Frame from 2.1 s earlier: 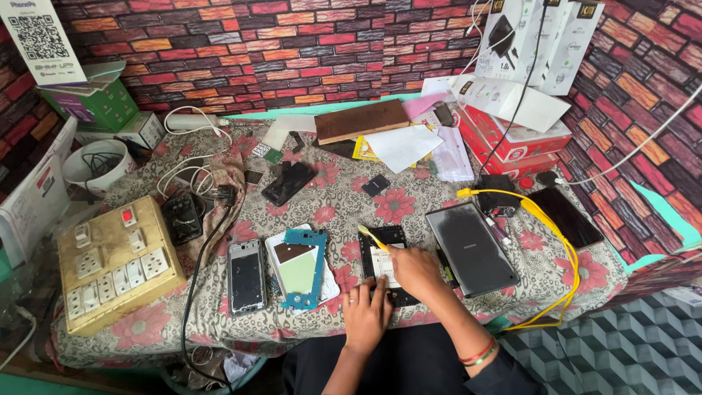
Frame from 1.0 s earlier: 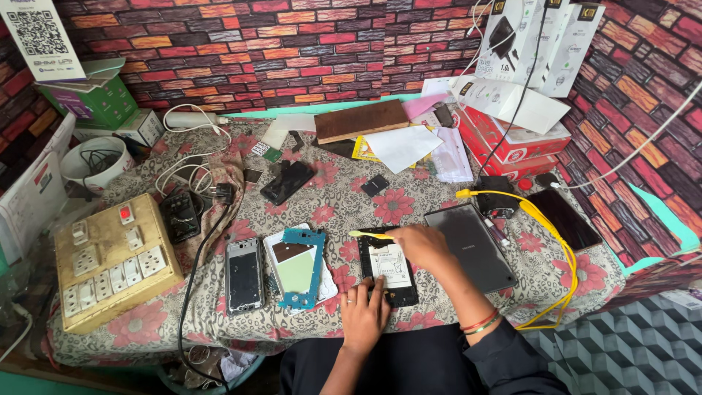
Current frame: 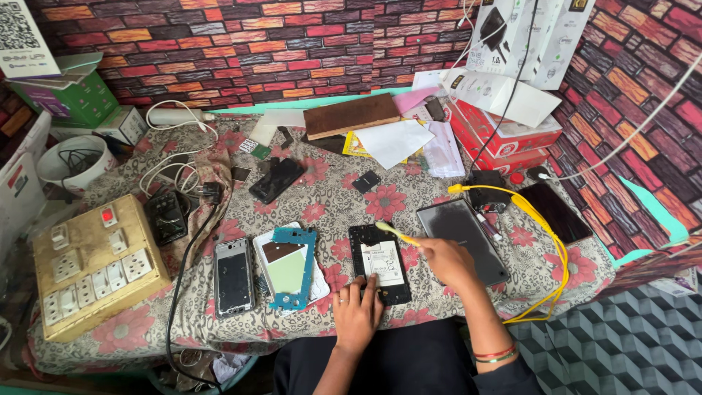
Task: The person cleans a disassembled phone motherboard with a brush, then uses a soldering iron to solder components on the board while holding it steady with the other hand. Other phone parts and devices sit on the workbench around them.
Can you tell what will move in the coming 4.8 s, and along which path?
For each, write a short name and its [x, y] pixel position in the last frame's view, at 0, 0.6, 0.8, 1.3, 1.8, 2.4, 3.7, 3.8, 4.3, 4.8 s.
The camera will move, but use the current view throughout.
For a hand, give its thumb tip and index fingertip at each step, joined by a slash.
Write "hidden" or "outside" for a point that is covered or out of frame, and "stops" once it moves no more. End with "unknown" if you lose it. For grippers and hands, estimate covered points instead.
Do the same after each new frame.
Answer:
yellow toothbrush: [405, 237] [403, 236] [393, 234] [394, 231] [399, 235] [412, 235] [412, 278] [416, 290] [414, 321] [405, 324]
left hand: [375, 295]/[372, 274] [376, 296]/[372, 275] [377, 297]/[372, 275] [376, 298]/[372, 276] [377, 298]/[373, 277] [378, 298]/[374, 277] [377, 298]/[371, 275] [377, 297]/[371, 275] [372, 311]/[362, 277] [373, 310]/[363, 276]
right hand: [422, 248]/[413, 238] [422, 248]/[410, 234] [411, 244]/[398, 231] [412, 243]/[400, 229] [416, 245]/[406, 233] [428, 247]/[420, 236] [429, 298]/[422, 280] [433, 314]/[424, 294] [426, 351]/[422, 326] [417, 352]/[414, 330]

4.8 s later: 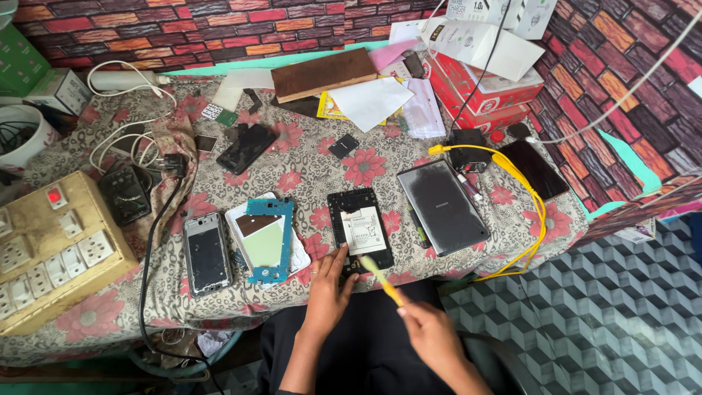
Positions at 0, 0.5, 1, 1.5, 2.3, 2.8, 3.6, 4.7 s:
yellow toothbrush: [388, 287] [377, 288] [379, 284] [396, 277] [389, 269] [412, 269] [376, 274] [378, 271]
left hand: [357, 277]/[345, 244] [357, 277]/[346, 244] [353, 282]/[341, 241] [351, 280]/[341, 241] [350, 279]/[342, 240] [350, 280]/[341, 241] [331, 281]/[340, 244] [332, 279]/[332, 242]
right hand: [401, 312]/[398, 292] [394, 313]/[384, 290] [401, 299]/[388, 283] [419, 293]/[410, 276] [414, 273]/[401, 263] [436, 274]/[424, 263] [397, 277]/[386, 268] [398, 274]/[395, 266]

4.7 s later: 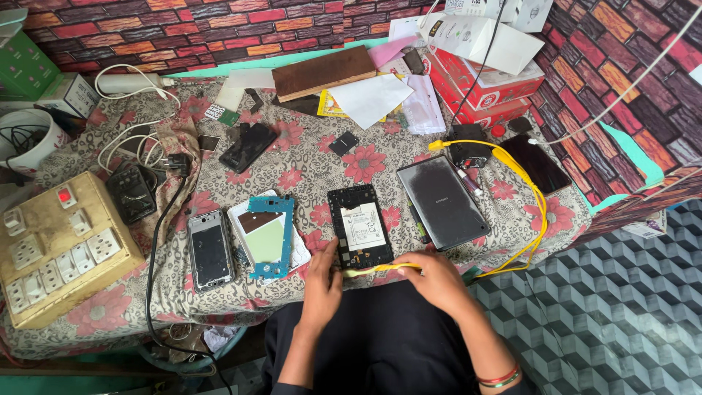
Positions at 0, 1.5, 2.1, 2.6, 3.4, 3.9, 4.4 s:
yellow toothbrush: [381, 268] [360, 214] [358, 213] [370, 251] [357, 190] [366, 219] [357, 185]
left hand: [335, 275]/[334, 239] [353, 268]/[342, 247] stops
right hand: [400, 270]/[397, 262] [380, 213]/[375, 208] [378, 209]/[377, 208] [394, 237]/[385, 240] [379, 182]/[372, 184] [383, 211]/[377, 209] [375, 180]/[373, 179]

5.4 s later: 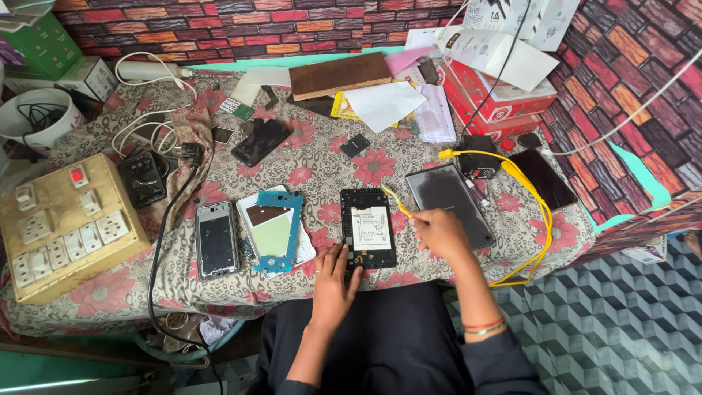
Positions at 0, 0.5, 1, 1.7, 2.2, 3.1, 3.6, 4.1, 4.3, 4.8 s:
yellow toothbrush: [401, 207] [399, 249] [403, 297] [395, 288] [408, 269] [377, 222] [386, 218] [373, 213] [365, 214] [382, 206]
left hand: [359, 269]/[344, 246] [357, 269]/[343, 245] [354, 270]/[340, 247] [339, 276]/[343, 249] [336, 282]/[343, 251] [340, 277]/[343, 249] [343, 277]/[344, 249] stops
right hand: [414, 222]/[412, 218] [405, 274]/[404, 262] [407, 326]/[408, 308] [413, 302]/[410, 286] [424, 285]/[423, 270] [393, 231]/[388, 223] [404, 231]/[400, 222] [389, 223]/[386, 217] [380, 222]/[377, 217] [395, 218]/[394, 212]

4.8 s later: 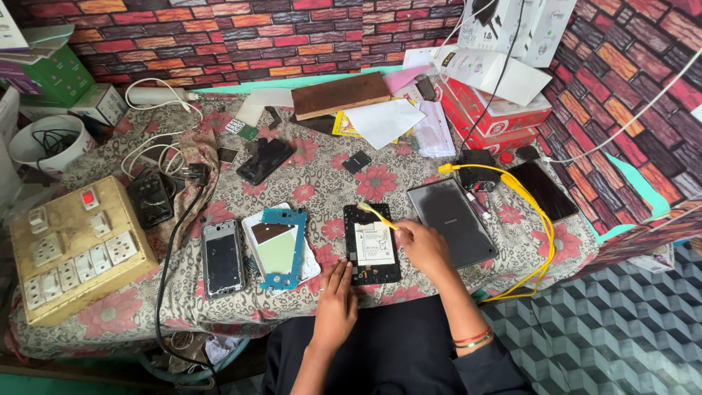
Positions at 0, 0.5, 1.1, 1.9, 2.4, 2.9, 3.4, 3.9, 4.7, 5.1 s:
yellow toothbrush: [385, 221] [393, 235] [391, 259] [398, 285] [402, 274] [378, 243] [378, 224] [378, 221] [364, 213] [368, 219]
left hand: [351, 294]/[349, 264] [387, 374]/[389, 365] outside/[411, 394] outside/[409, 384] [366, 305]/[357, 274] [365, 292]/[354, 268] [368, 284]/[354, 268] [369, 282]/[352, 268] [366, 273]/[349, 263] [364, 274]/[349, 266]
right hand: [398, 232]/[397, 226] [403, 251]/[401, 238] [402, 274]/[401, 264] [412, 303]/[410, 291] [425, 285]/[417, 272] [401, 247]/[389, 239] [397, 230]/[388, 222] [392, 233]/[387, 225] [377, 223]/[372, 215] [379, 233]/[377, 226]

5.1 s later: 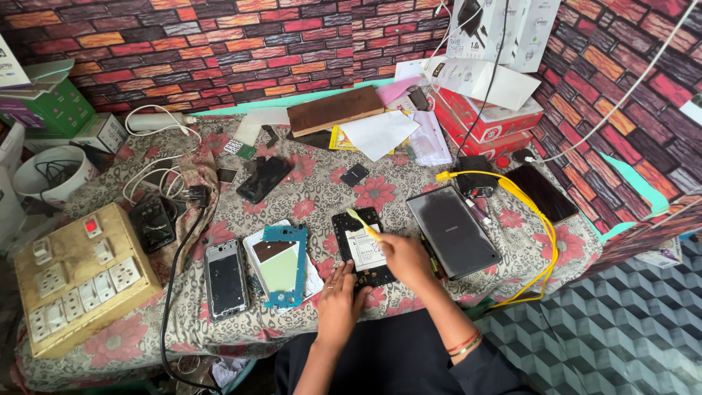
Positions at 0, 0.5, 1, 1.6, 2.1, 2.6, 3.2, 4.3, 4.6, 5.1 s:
yellow toothbrush: [370, 230] [361, 247] [358, 252] [376, 231] [398, 246] [411, 291] [408, 291] [374, 246] [367, 219] [382, 242]
left hand: [368, 286]/[353, 279] [370, 286]/[353, 278] [369, 286]/[353, 271] [369, 285]/[353, 280] [369, 286]/[353, 278] [366, 284]/[351, 276] [356, 287]/[348, 268] [362, 311]/[351, 280] [360, 312]/[350, 280] [360, 319]/[351, 282]
right hand: [382, 244]/[379, 237] [374, 260]/[369, 250] [371, 263]/[365, 252] [387, 245]/[385, 236] [408, 262]/[405, 252] [421, 312]/[420, 297] [420, 312]/[417, 299] [395, 251]/[383, 244] [384, 225]/[376, 219] [393, 259]/[391, 253]

